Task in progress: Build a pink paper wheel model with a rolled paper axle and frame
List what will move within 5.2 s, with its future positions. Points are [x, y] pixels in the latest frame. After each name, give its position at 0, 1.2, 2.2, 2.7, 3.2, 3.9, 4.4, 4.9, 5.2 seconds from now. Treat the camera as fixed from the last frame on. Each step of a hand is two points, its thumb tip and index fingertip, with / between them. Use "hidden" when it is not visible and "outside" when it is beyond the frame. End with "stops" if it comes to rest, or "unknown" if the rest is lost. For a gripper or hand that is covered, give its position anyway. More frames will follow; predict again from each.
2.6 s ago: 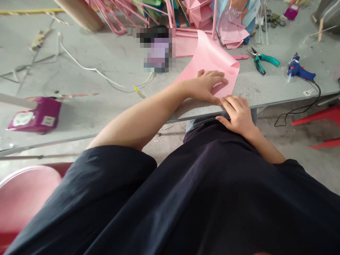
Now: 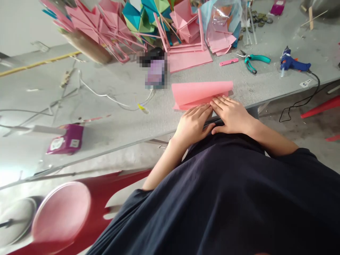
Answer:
pink paper sheet (rolled into a tube): [202, 94] [208, 84] [192, 78] [199, 93] [211, 92] [210, 78] [215, 78] [209, 88] [208, 70]
left hand: [212, 123]/[215, 109] [211, 122]/[213, 110] [213, 127]/[209, 111] [213, 124]/[204, 107] [211, 126]/[208, 108] [211, 122]/[204, 106] [211, 121]/[202, 106] [212, 120]/[202, 101] [212, 119]/[202, 98]
right hand: [208, 132]/[208, 102] [216, 122]/[210, 98] [212, 127]/[204, 101] [207, 128]/[200, 99] [206, 128]/[203, 102] [206, 129]/[200, 100] [206, 124]/[198, 100] [205, 122]/[195, 100] [204, 119]/[195, 98]

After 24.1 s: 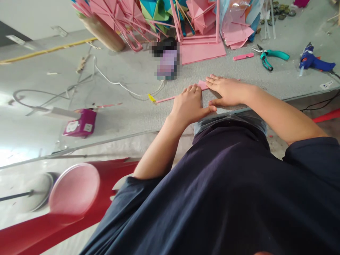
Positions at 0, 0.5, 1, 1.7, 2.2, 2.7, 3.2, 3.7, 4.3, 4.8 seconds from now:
pink paper sheet (rolled into a tube): [202, 86] [200, 86] [201, 88] [204, 95] [208, 96] [206, 95] stops
blue hot glue gun: [313, 61] [313, 61] [313, 61] [313, 61] [313, 61] [312, 57] [265, 44] [221, 72] [217, 75] [221, 75]
left hand: [217, 106]/[203, 88] [216, 103]/[201, 82] [214, 105]/[200, 87] [222, 115]/[206, 94] [219, 117]/[209, 97] [219, 117]/[207, 96] [219, 113]/[210, 91] [226, 124]/[218, 94] stops
right hand: [208, 107]/[199, 82] [205, 106]/[197, 85] [205, 106]/[199, 90] [228, 117]/[225, 96] [311, 72]/[330, 47] [312, 67]/[310, 60] [256, 52]/[258, 62] [220, 72]/[230, 85] [214, 75]/[230, 86] [217, 74]/[233, 84]

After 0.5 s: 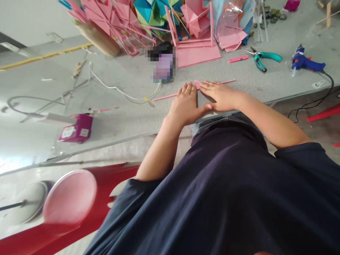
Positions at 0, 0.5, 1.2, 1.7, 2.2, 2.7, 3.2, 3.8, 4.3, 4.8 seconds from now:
pink paper sheet (rolled into a tube): [197, 87] [197, 90] [201, 96] [205, 97] [203, 96] [205, 94] stops
blue hot glue gun: [305, 62] [305, 62] [305, 62] [305, 62] [304, 57] [256, 45] [215, 73] [212, 76] [216, 76] [217, 76]
left hand: [213, 103]/[197, 84] [211, 106]/[196, 88] [220, 115]/[202, 95] [216, 118]/[206, 98] [216, 117]/[204, 97] [216, 113]/[207, 92] [223, 124]/[214, 94] [222, 123]/[215, 94] [222, 122]/[214, 94] [220, 123]/[216, 94]
right hand: [202, 107]/[194, 87] [202, 107]/[196, 91] [225, 117]/[221, 97] [303, 71]/[320, 47] [305, 66]/[303, 59] [249, 53]/[252, 63] [215, 73]/[226, 86] [210, 76]/[226, 86] [213, 75]/[229, 84] [215, 82]/[228, 87]

